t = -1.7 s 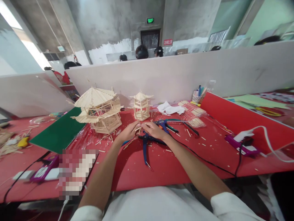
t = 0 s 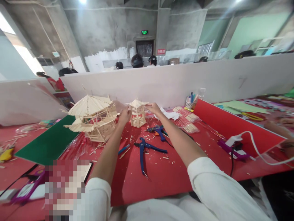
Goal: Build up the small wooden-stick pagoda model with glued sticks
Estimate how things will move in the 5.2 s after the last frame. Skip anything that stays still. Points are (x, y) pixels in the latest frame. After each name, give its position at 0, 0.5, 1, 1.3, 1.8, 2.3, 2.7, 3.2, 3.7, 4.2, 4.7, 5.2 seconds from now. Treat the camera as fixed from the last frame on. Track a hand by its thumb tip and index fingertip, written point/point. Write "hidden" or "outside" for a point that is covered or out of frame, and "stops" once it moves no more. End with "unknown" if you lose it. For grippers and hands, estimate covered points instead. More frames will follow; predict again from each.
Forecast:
left hand: (131, 112)/(131, 108) (132, 108)/(133, 108) (132, 108)/(133, 108) (131, 109)/(132, 107) (129, 124)/(131, 115) (129, 130)/(133, 123) (133, 125)/(134, 119) (132, 125)/(133, 120) (131, 125)/(130, 119) (131, 125)/(134, 123) (135, 128)/(138, 125) (134, 126)/(136, 124)
right hand: (145, 107)/(145, 107) (142, 107)/(142, 106) (143, 107)/(143, 106) (145, 107)/(145, 107) (148, 121)/(145, 122) (143, 127)/(140, 127) (144, 132)/(141, 133) (142, 135)/(139, 134) stops

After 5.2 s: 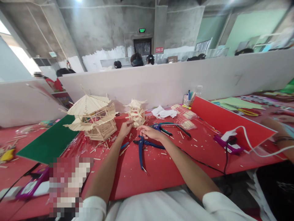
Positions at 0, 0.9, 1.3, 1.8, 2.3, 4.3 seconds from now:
right hand: (141, 132)/(137, 131) (141, 131)/(138, 127) (136, 135)/(133, 127) (138, 136)/(134, 127) (138, 132)/(137, 128) (141, 135)/(138, 137)

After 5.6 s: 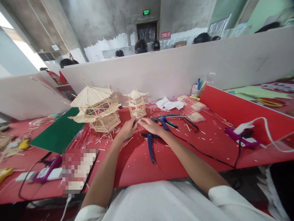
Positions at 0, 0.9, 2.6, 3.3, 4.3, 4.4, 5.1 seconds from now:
left hand: (139, 123)/(138, 124) (139, 124)/(140, 124) (138, 119)/(137, 119) (135, 117)/(135, 120) (126, 120)/(127, 121) (125, 119)/(126, 121) (110, 133)/(111, 131)
right hand: (138, 122)/(138, 125) (137, 128)/(140, 128) unknown

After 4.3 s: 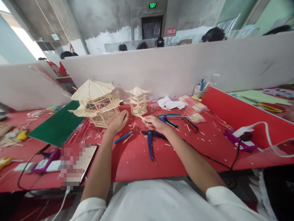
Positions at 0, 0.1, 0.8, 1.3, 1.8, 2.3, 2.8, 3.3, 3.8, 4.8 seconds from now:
left hand: (127, 116)/(128, 118) (125, 116)/(127, 117) (110, 128)/(111, 127) (112, 138)/(106, 135) (111, 139)/(106, 136) (129, 127)/(127, 118) (136, 118)/(140, 119) (120, 127)/(123, 128) unknown
right hand: (142, 119)/(145, 123) (142, 118)/(145, 123) (140, 119)/(142, 124) (140, 119)/(143, 124) (140, 120)/(142, 125) (138, 122)/(141, 126) (140, 120)/(141, 125) (146, 122)/(142, 120) stops

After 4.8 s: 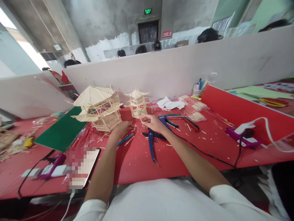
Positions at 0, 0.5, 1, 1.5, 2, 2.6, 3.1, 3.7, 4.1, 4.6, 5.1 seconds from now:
left hand: (130, 128)/(131, 129) (130, 131)/(131, 131) (137, 123)/(138, 123) (142, 124)/(140, 123) (142, 123)/(141, 122) (139, 125)/(139, 123) (127, 131)/(130, 130) (127, 131)/(126, 132) (140, 121)/(140, 119) (143, 121)/(141, 120) (143, 120)/(142, 120)

